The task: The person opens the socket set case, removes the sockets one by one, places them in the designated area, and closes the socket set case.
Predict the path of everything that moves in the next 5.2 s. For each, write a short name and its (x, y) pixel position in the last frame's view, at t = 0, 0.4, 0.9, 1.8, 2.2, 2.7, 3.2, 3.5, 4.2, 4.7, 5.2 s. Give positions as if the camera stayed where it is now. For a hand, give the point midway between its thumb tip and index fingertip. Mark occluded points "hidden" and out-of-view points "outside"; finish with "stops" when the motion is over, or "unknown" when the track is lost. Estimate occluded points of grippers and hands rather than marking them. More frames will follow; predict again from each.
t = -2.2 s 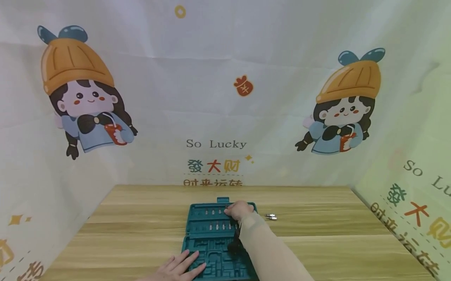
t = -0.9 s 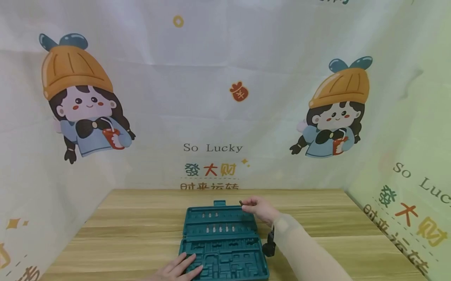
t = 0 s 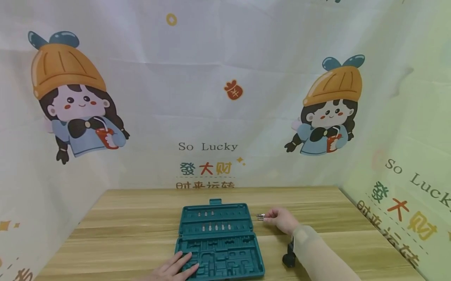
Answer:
right hand: (256, 213) (258, 216) (258, 216) (226, 201) (210, 205) (208, 208) (209, 208) (209, 208) (208, 207) (208, 205) (209, 201)

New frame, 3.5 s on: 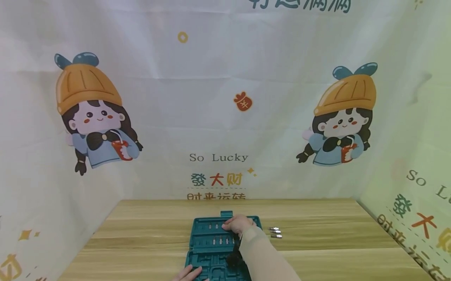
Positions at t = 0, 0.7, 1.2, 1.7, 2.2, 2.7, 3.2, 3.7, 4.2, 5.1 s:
silver bit socket: (223, 226) (223, 226) (224, 224) (227, 217) (231, 218) (248, 220) (268, 230) (280, 239) stops
right hand: (219, 219) (218, 218) (218, 216) (219, 212) (225, 214) (242, 216) (262, 224) (272, 232) (272, 233) (258, 217)

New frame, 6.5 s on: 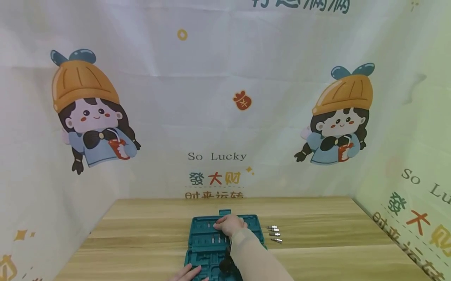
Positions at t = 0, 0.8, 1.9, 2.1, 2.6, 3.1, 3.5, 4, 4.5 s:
silver bit socket: (215, 226) (215, 225) (216, 222) (216, 219) (218, 218) (245, 216) (271, 226) (281, 242) (280, 243)
right hand: (212, 218) (211, 218) (211, 216) (211, 215) (212, 213) (237, 213) (263, 222) (272, 235) (272, 237)

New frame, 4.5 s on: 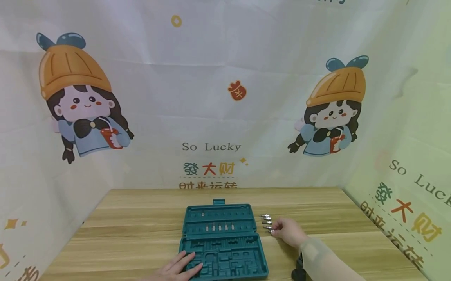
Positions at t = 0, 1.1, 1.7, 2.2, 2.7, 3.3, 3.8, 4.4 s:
right hand: (264, 226) (238, 206) (202, 202) (200, 208) stops

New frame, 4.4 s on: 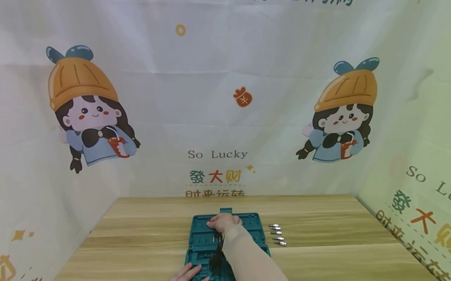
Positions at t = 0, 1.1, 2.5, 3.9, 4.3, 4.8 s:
silver bit socket: (209, 223) (226, 216) (283, 245) stops
left hand: outside outside outside (202, 276) (203, 266) (203, 262)
right hand: (205, 217) (220, 213) (273, 237) (269, 229) (250, 219) (232, 216)

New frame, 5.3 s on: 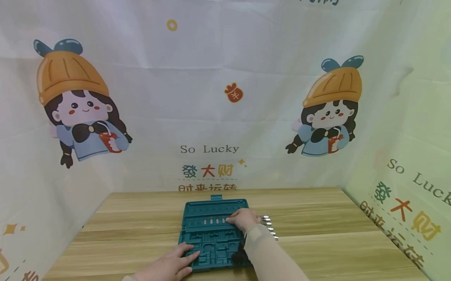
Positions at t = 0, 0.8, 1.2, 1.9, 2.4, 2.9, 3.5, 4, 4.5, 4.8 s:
silver bit socket: (228, 220) (230, 221) (230, 221) (229, 221) (230, 221) (229, 221) (230, 218) (233, 211) (252, 211) (261, 217)
right hand: (223, 213) (224, 213) (224, 214) (223, 215) (223, 214) (224, 214) (224, 212) (226, 207) (244, 207) (254, 211)

